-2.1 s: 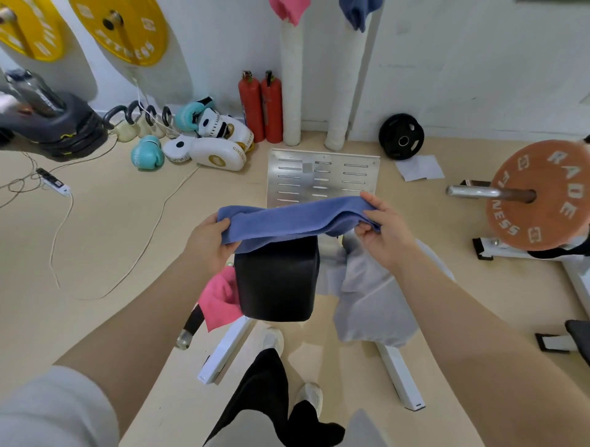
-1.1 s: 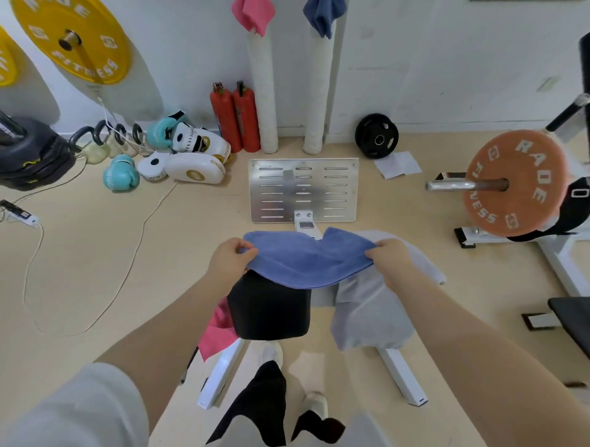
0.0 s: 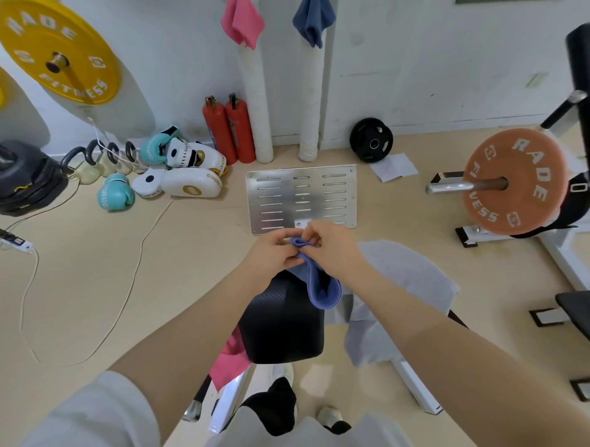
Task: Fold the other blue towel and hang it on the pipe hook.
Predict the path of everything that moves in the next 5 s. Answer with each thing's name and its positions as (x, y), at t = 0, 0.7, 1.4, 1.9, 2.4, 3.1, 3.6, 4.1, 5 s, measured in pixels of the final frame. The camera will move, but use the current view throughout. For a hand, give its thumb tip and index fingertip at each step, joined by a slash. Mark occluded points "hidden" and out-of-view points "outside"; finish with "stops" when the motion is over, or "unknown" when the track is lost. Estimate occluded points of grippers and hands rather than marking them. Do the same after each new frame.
blue towel: (320, 279) (319, 264) (298, 326) (281, 285) (288, 294) (288, 301) (292, 307) (297, 306) (296, 259)
left hand: (297, 250)/(307, 234) (297, 240)/(298, 245) (263, 262)/(269, 264) (249, 241)/(244, 243) (258, 242)/(248, 238) (253, 307)/(250, 304) (274, 320)/(273, 323) (261, 320)/(274, 302) (280, 257)/(282, 253)
right hand: (301, 248)/(303, 243) (362, 252)/(350, 241) (336, 258)/(334, 258) (296, 241)/(302, 239) (291, 236)/(307, 227) (310, 302)/(317, 311) (320, 316)/(324, 310) (343, 326)/(320, 315) (310, 254)/(310, 254)

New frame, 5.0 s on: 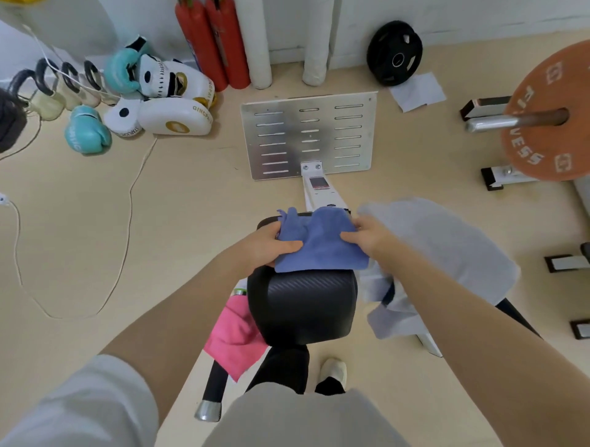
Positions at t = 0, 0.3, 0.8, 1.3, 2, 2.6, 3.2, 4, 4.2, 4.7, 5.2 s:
blue towel: (321, 241) (320, 269) (320, 285) (314, 265) (317, 268) (313, 350) outside outside outside outside outside
left hand: (303, 244)/(303, 235) (297, 263)/(306, 261) (300, 268)/(302, 277) (276, 236)/(262, 236) (312, 295)/(286, 227) (308, 305)/(277, 252) (56, 361)/(79, 365) outside outside outside outside
right hand: (338, 233)/(336, 231) (337, 254)/(330, 252) (334, 243)/(325, 240) (329, 223)/(331, 220) (344, 245)/(355, 274) (352, 332)/(329, 324) (150, 372)/(148, 371) outside outside outside outside

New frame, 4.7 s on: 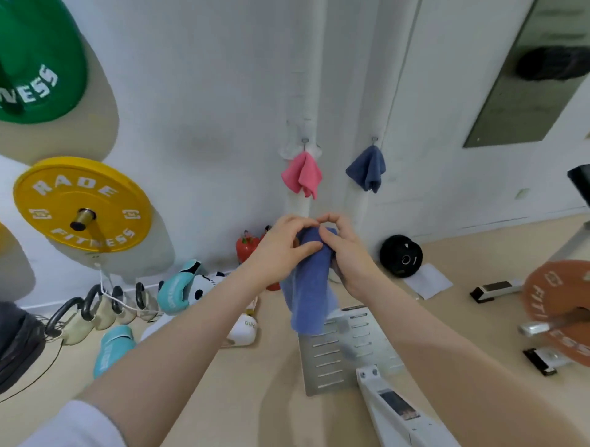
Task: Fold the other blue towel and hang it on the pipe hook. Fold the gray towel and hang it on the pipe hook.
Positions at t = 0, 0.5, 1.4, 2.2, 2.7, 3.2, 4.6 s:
blue towel: (310, 279) (269, 134) outside outside hidden hidden hidden
left hand: (320, 242)/(320, 221) (280, 113)/(278, 111) outside (293, 43)/(295, 28) (324, 184)/(330, 186) (436, 415)/(441, 422) outside
right hand: (318, 228)/(316, 223) (285, 119)/(281, 111) outside (321, 50)/(327, 41) (337, 188)/(334, 189) outside outside

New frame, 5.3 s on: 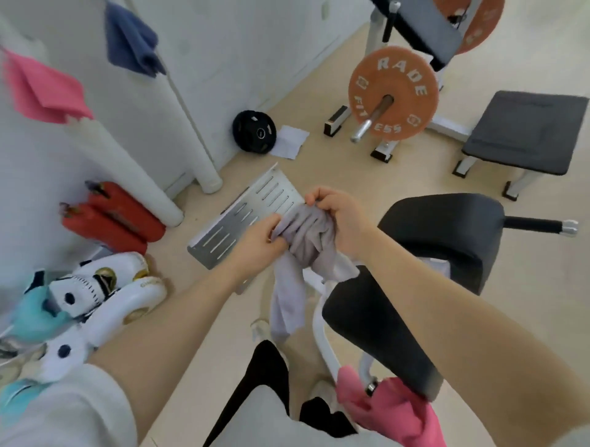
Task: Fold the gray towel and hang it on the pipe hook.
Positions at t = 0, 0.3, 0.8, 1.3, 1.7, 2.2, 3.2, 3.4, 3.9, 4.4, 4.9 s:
gray towel: (304, 253) (246, 253) (216, 248) (209, 222) (221, 216) (202, 142) (207, 160) (223, 173) (212, 160) (229, 161) (218, 165)
left hand: (279, 243)/(280, 243) (149, 253)/(152, 260) (68, 200)/(69, 210) (53, 180)/(59, 170) (110, 136)/(107, 145) (122, 81)/(103, 61) (134, 79)/(134, 70) (135, 68)/(147, 55) (123, 43)/(125, 46) (141, 35)/(152, 34) (138, 47)/(154, 48)
right hand: (314, 209)/(311, 207) (208, 205)/(206, 205) (77, 210)/(102, 217) (104, 197)/(76, 178) (115, 133)/(91, 113) (168, 64)/(158, 67) (160, 58)/(144, 44) (148, 64)/(131, 53) (169, 56)/(160, 48) (146, 38)/(134, 30) (141, 47)/(141, 54)

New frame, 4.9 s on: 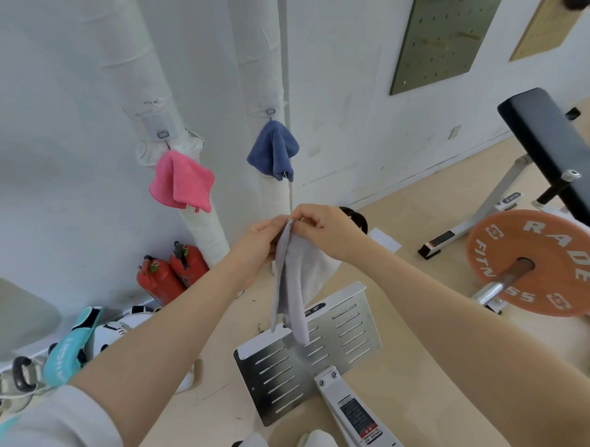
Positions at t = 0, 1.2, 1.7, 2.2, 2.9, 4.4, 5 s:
gray towel: (300, 275) (280, 291) (243, 279) (202, 274) (155, 286) (226, 237) (227, 239)
left hand: (287, 216)/(304, 223) (256, 219)/(260, 231) (225, 222)/(237, 219) (157, 192)/(172, 197) (150, 276)/(153, 258) (168, 187)/(176, 204) (194, 194)/(196, 193)
right hand: (291, 222)/(287, 228) (270, 242)/(263, 238) (230, 227)/(229, 229) (206, 249)/(214, 262) (212, 227)/(220, 237) (274, 194)/(275, 196) (268, 198)/(267, 195)

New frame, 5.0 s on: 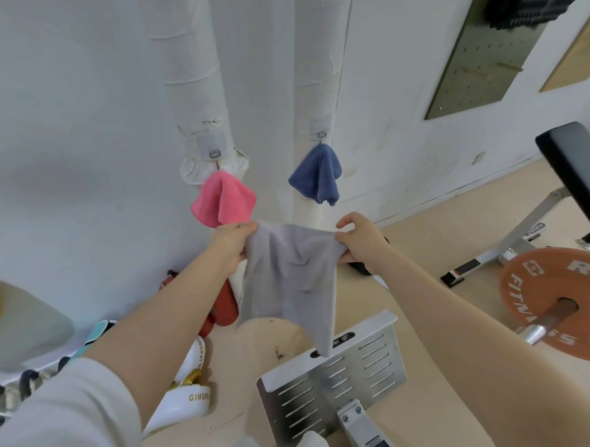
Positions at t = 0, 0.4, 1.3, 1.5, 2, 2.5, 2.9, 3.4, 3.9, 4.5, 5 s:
gray towel: (290, 277) (273, 284) (276, 292) (277, 286) (276, 291) (280, 262) (308, 289) (278, 269) (249, 289) (294, 248) (269, 259)
left hand: (257, 224)/(258, 223) (268, 223)/(281, 223) (261, 231)/(277, 233) (256, 201)/(283, 219) (280, 234)/(292, 228) (264, 214)/(280, 210) (277, 220)/(295, 213) (241, 262)/(267, 248) (266, 223)/(264, 228) (300, 179)/(306, 193) (290, 200)/(288, 212)
right hand: (338, 235)/(336, 230) (283, 244)/(266, 236) (244, 231)/(249, 231) (249, 218)/(276, 222) (265, 216)/(301, 226) (318, 249)/(331, 249) (347, 234)/(365, 234) (301, 227)/(304, 224) (262, 266)/(260, 269) (355, 273)/(344, 276) (299, 260)/(294, 257)

